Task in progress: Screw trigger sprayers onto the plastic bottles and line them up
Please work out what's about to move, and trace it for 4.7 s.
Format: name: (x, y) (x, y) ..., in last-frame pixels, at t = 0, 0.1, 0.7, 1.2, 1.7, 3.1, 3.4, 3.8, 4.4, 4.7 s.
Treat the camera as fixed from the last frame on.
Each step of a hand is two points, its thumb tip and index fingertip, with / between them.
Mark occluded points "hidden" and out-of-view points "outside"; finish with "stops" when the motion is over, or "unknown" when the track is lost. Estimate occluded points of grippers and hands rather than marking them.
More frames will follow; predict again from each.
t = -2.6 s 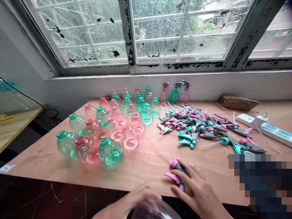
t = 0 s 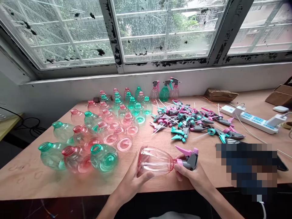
pink and grey trigger sprayer: (189, 160) (191, 159) (191, 157) (192, 159) (193, 159) (192, 160) (193, 159) (191, 157) (188, 153) (185, 156)
left hand: (152, 172)/(141, 145) (153, 174)/(143, 145) (151, 174)/(141, 145) (151, 176)/(142, 147) (151, 175)/(143, 146) (152, 179)/(139, 145) (153, 178)/(143, 146) (152, 179)/(142, 147) (155, 181)/(142, 145) (153, 179)/(143, 146)
right hand: (174, 163)/(176, 162) (177, 161)/(178, 161) (178, 162)/(179, 162) (178, 161)/(179, 163) (178, 161)/(179, 158) (177, 163)/(176, 159) (178, 161)/(178, 156) (178, 162)/(177, 157) (179, 163)/(178, 161) (176, 168)/(175, 166)

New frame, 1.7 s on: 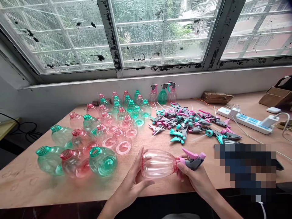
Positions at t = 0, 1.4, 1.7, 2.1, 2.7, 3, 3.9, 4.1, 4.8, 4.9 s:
left hand: (151, 178)/(142, 149) (152, 182)/(139, 148) (152, 180)/(142, 148) (152, 182)/(141, 149) (155, 184)/(142, 147) (153, 181)/(143, 148) (153, 180)/(143, 146) (154, 182)/(140, 146) (151, 178)/(141, 146) (152, 179)/(140, 146)
right hand: (177, 163)/(178, 160) (176, 165)/(176, 161) (177, 163)/(177, 158) (177, 163)/(176, 159) (178, 165)/(177, 163) (175, 170)/(174, 168) (174, 168)/(176, 170) (176, 165)/(175, 167) (175, 169)/(173, 165) (176, 166)/(174, 165)

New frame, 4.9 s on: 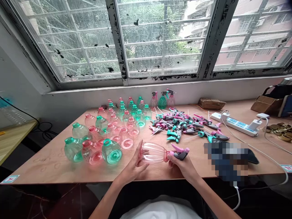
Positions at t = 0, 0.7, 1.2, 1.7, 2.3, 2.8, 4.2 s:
pink and grey trigger sprayer: (180, 154) (177, 157) (176, 157) (178, 156) (179, 155) (180, 154) (185, 168)
left hand: (150, 164)/(141, 141) (147, 160)/(142, 141) (148, 163)/(142, 141) (149, 164)/(143, 141) (150, 166)/(142, 140) (149, 164)/(140, 140) (148, 160)/(146, 148)
right hand: (168, 155)/(168, 156) (165, 159)/(167, 157) (165, 160)/(166, 156) (166, 158)/(167, 155) (168, 156)/(169, 161) (168, 156)/(169, 160) (169, 168)/(171, 168)

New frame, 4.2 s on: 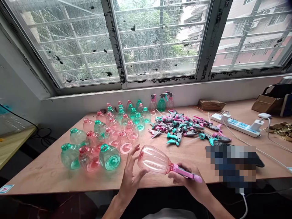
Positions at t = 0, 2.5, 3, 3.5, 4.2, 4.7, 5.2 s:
pink and grey trigger sprayer: (186, 174) hidden (177, 94) stops
clear pink plastic bottle: (154, 161) hidden (177, 103) stops
clear green plastic bottle: (109, 158) (109, 158) (109, 158) (131, 177) (152, 162) (147, 154) (155, 160)
teal and grey trigger sprayer: (173, 137) (173, 137) (173, 137) (173, 137) (175, 149) (209, 153) (183, 156)

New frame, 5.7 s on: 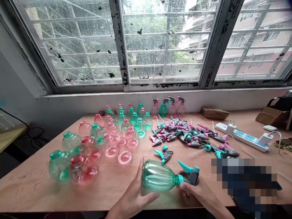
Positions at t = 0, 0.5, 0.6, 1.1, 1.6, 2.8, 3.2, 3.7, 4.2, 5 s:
left hand: (156, 192)/(143, 157) (156, 193)/(143, 157) (155, 192)/(145, 159) (156, 192)/(144, 158) (156, 190)/(144, 158) (160, 195)/(149, 159) (159, 191)/(145, 157) (157, 188)/(148, 157) (158, 192)/(149, 158) (156, 193)/(146, 159)
right hand: (178, 181)/(176, 177) (179, 179)/(177, 176) (179, 182)/(178, 177) (180, 179)/(177, 171) (180, 181)/(179, 176) (180, 177)/(179, 177) (182, 175)/(180, 173) (182, 174)/(181, 173) (182, 175)/(180, 174) (179, 179)/(179, 174)

